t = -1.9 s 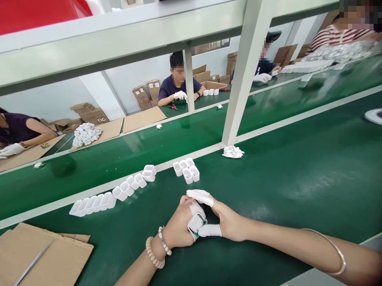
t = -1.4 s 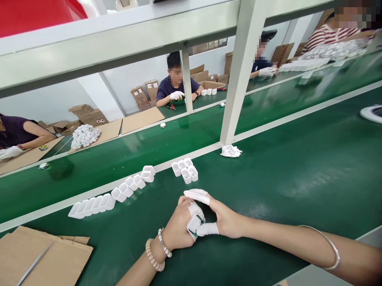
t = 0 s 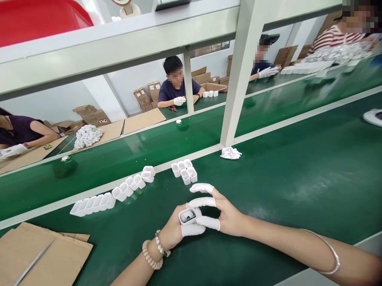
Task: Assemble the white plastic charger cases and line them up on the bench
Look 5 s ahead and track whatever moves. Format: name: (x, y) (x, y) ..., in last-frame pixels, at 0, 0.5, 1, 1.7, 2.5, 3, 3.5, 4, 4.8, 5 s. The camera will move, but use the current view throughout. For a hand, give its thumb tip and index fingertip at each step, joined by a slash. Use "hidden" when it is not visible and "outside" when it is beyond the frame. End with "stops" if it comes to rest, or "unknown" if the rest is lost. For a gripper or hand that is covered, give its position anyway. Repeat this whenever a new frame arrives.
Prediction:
white charger case with circuit insert: (188, 216) (188, 218) (189, 219) (188, 220) (188, 219) (188, 219) (193, 226) (194, 227) (197, 230) (198, 232)
left hand: (208, 232)/(199, 224) (208, 234)/(198, 226) (208, 236)/(198, 227) (208, 233)/(197, 226) (206, 234)/(197, 225) (207, 235)/(198, 228) (208, 242)/(201, 232) (208, 245)/(202, 233) (208, 244)/(205, 236) (209, 246)/(205, 238)
right hand: (199, 222)/(190, 206) (198, 230)/(186, 214) (199, 232)/(185, 218) (200, 246)/(182, 219) (200, 238)/(185, 220) (199, 238)/(184, 216) (197, 217)/(188, 206) (198, 217)/(189, 207) (195, 222)/(188, 210) (195, 224)/(188, 211)

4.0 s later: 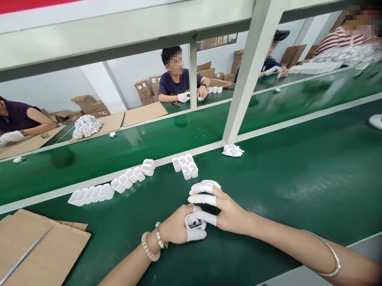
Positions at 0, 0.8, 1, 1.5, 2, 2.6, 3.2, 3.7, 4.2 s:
left hand: (208, 239)/(202, 227) (207, 239)/(205, 230) (208, 240)/(204, 232) (209, 243)/(204, 229) (210, 243)/(208, 229) (210, 241)/(211, 228) (210, 240)/(209, 235) (210, 241)/(211, 226) (210, 241)/(208, 231)
right hand: (198, 211)/(190, 201) (196, 216)/(190, 205) (196, 218)/(189, 205) (200, 218)/(192, 201) (202, 216)/(192, 213) (202, 215)/(195, 213) (202, 218)/(195, 221) (200, 219)/(194, 211) (201, 222)/(194, 218)

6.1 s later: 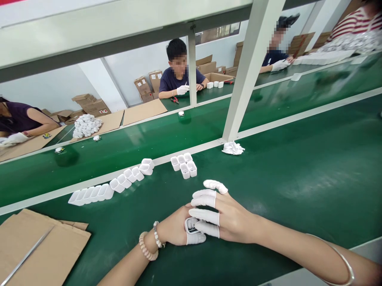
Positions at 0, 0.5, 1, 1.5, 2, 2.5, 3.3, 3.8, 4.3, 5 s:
left hand: (207, 241)/(210, 229) (206, 240)/(209, 228) (207, 240)/(208, 229) (207, 239)/(205, 229) (206, 239)/(204, 229) (206, 241)/(200, 231) (207, 244)/(203, 230) (206, 243)/(199, 232) stops
right hand: (198, 222)/(190, 215) (197, 221)/(191, 215) (197, 220)/(190, 212) (196, 223)/(190, 212) (196, 224)/(190, 212) (198, 220)/(189, 207) (197, 214)/(191, 200) (197, 225)/(188, 204) (195, 228)/(184, 200) (198, 229)/(184, 204)

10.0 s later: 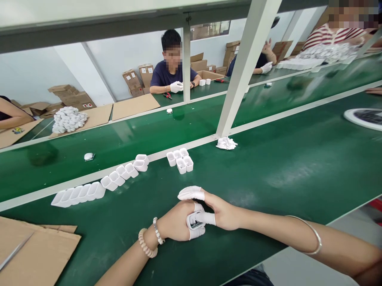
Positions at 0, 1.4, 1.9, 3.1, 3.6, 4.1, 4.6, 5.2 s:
white charger case with circuit insert: (196, 222) (197, 221) (197, 221) (127, 234) (154, 139) (169, 131) stops
white plastic charger case: (172, 159) (172, 159) (172, 159) (172, 159) (170, 160) (167, 164) (165, 165) (170, 171)
circuit board insert with white cap: (89, 156) (89, 156) (89, 156) (89, 156) (89, 156) (128, 144) hidden (164, 175)
left hand: (203, 232)/(198, 225) (204, 232)/(197, 224) (205, 232)/(197, 224) (188, 198)/(181, 171) (171, 170)/(171, 160) (171, 170)/(168, 163) (171, 170)/(164, 158) (175, 177)/(170, 162)
right hand: (194, 219)/(181, 197) (197, 221)/(183, 195) (197, 218)/(185, 196) (195, 188)/(184, 177) (174, 132)/(175, 128) (156, 139)/(156, 136) (173, 148)/(172, 139) (185, 173)/(174, 161)

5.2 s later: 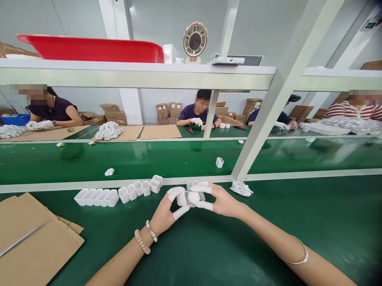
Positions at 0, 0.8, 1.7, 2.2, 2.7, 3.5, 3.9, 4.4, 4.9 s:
white plastic charger case: (183, 199) (183, 199) (184, 202) (185, 203) (191, 213) (192, 211) (196, 216) stops
circuit board insert with white cap: (193, 197) (195, 193) (196, 196) (198, 197) (204, 205) (201, 204) (205, 210) stops
left hand: (186, 207)/(185, 190) (187, 207)/(185, 192) (188, 210)/(187, 193) (189, 212)/(187, 194) (193, 223)/(192, 200) (195, 223)/(192, 199) (197, 227)/(200, 204) stops
right hand: (197, 205)/(190, 190) (197, 205)/(190, 193) (198, 208)/(190, 194) (196, 214)/(189, 193) (196, 222)/(185, 190) (191, 213)/(186, 193) (192, 224)/(184, 204) (194, 217)/(182, 200) (195, 220)/(183, 201)

